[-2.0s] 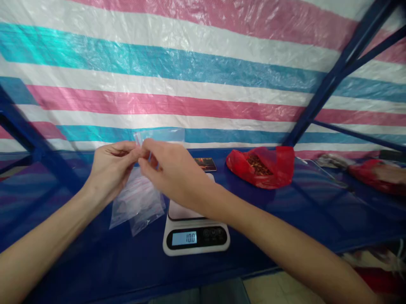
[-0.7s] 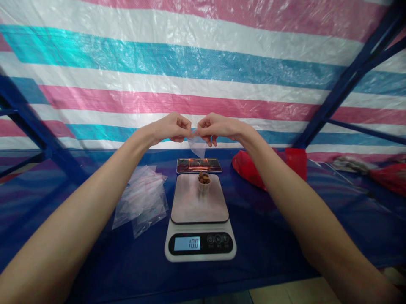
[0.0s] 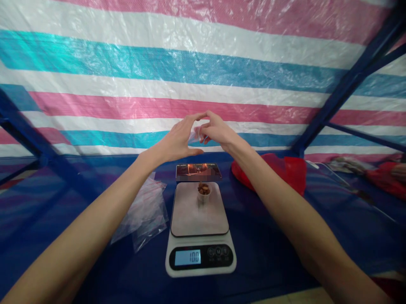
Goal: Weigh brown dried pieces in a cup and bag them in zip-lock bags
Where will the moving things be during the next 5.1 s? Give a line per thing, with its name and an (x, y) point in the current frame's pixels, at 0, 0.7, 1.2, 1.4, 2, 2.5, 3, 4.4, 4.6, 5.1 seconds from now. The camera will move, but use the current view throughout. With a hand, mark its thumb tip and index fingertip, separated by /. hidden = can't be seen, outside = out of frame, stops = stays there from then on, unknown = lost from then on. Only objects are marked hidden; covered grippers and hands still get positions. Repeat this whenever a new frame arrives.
clear zip-lock bag: (194, 134) (183, 127) (181, 136) (179, 140) (173, 155) (174, 182) (176, 183) (153, 165) (154, 165) (164, 178)
small clear plastic cup: (204, 193) (204, 193) (204, 193) (204, 193) (204, 193) (204, 191) (195, 186) (152, 162) (156, 162) (232, 187)
portion of brown dried pieces: (204, 189) (204, 189) (204, 189) (204, 189) (204, 189) (204, 188) (195, 184) hidden hidden (164, 184)
left hand: (201, 147)/(207, 117) (188, 124)/(189, 126) (186, 136)/(188, 131) (183, 139)/(191, 135) (177, 156)/(180, 155) (178, 179)/(176, 181) (178, 179)/(180, 175) (177, 167)/(169, 160) (178, 168)/(171, 162) (173, 163)/(176, 153)
right hand: (199, 134)/(197, 121) (189, 125)/(179, 128) (189, 135)/(175, 141) (191, 144)/(181, 148) (202, 145)/(187, 150) (205, 207)/(198, 186) (193, 196)/(190, 184) (149, 143)/(160, 150) (162, 161)/(159, 162) (229, 192)/(236, 195)

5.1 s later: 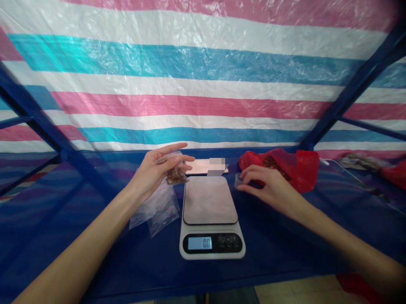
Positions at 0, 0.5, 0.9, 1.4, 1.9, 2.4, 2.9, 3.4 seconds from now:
clear zip-lock bag: (176, 171) (196, 195) (200, 195) (208, 186) (207, 190) (210, 202) (209, 205) (210, 201)
small clear plastic cup: (240, 181) hidden hidden hidden hidden (247, 187) stops
portion of brown dried pieces: (176, 177) (195, 203) (199, 202) (208, 191) (207, 196) (211, 207) (211, 211) (211, 205)
left hand: (185, 156)/(186, 147) (213, 176)/(193, 169) (208, 173)/(206, 186) (201, 167)/(203, 178) (200, 170)/(199, 185) (209, 181)/(207, 191) (209, 180)/(206, 190) (209, 180)/(210, 186)
right hand: (237, 185)/(243, 188) (205, 175)/(207, 180) (207, 174)/(214, 186) (214, 168)/(220, 177) (214, 170)/(220, 179) (208, 181)/(213, 192) (210, 181)/(218, 188) (210, 180)/(216, 187)

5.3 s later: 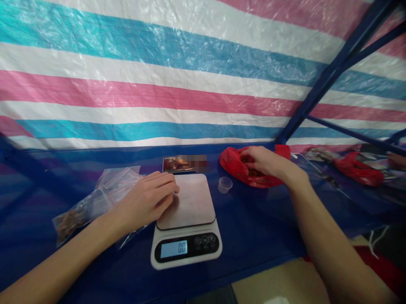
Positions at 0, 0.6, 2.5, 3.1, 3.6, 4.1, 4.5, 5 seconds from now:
clear zip-lock bag: (81, 215) (81, 215) (81, 215) (57, 221) (41, 225) stops
portion of brown dried pieces: (69, 223) (69, 223) (69, 223) (44, 230) (25, 235) stops
left hand: (173, 188)/(177, 196) (146, 171)/(152, 179) unknown

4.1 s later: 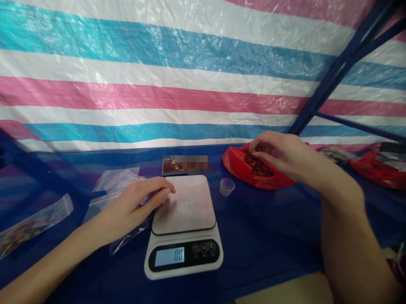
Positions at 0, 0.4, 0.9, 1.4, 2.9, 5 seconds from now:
left hand: (170, 191)/(173, 199) (166, 184)/(169, 199) (162, 182)/(167, 191) (163, 181)/(168, 191) (162, 182)/(163, 193) (162, 182)/(164, 193)
right hand: (258, 152)/(253, 155) (231, 184)/(229, 191) (224, 182)/(219, 188) (230, 176)/(223, 179) (226, 178)/(229, 183) (242, 160)/(234, 163)

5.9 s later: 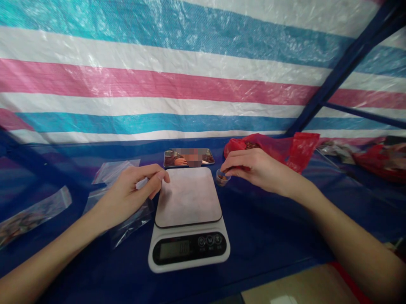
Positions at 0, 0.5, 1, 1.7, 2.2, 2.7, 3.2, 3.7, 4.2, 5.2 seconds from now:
left hand: (165, 175)/(165, 187) (165, 174)/(166, 187) (166, 176)/(166, 189) (165, 174)/(165, 186) (165, 172)/(166, 183) (157, 168)/(157, 180) (158, 168)/(156, 180) (159, 169)/(158, 180) stops
right hand: (224, 174)/(221, 179) (220, 178)/(212, 171) (218, 174)/(215, 177) (227, 154)/(223, 154) (249, 156)/(233, 152) (246, 155)/(232, 151) (247, 148)/(242, 151) (238, 154)/(236, 154) (221, 177)/(220, 178) (265, 148)/(259, 154)

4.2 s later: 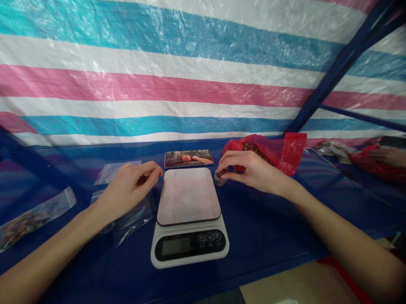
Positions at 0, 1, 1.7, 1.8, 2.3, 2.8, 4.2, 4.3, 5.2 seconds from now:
right hand: (220, 177)/(219, 178) (262, 149)/(256, 155) (245, 157)/(237, 160) (246, 156)/(240, 160) (247, 138)/(245, 136) (219, 175)/(215, 177) (251, 146)/(242, 150) (249, 147)/(239, 151) (241, 159)/(229, 168)

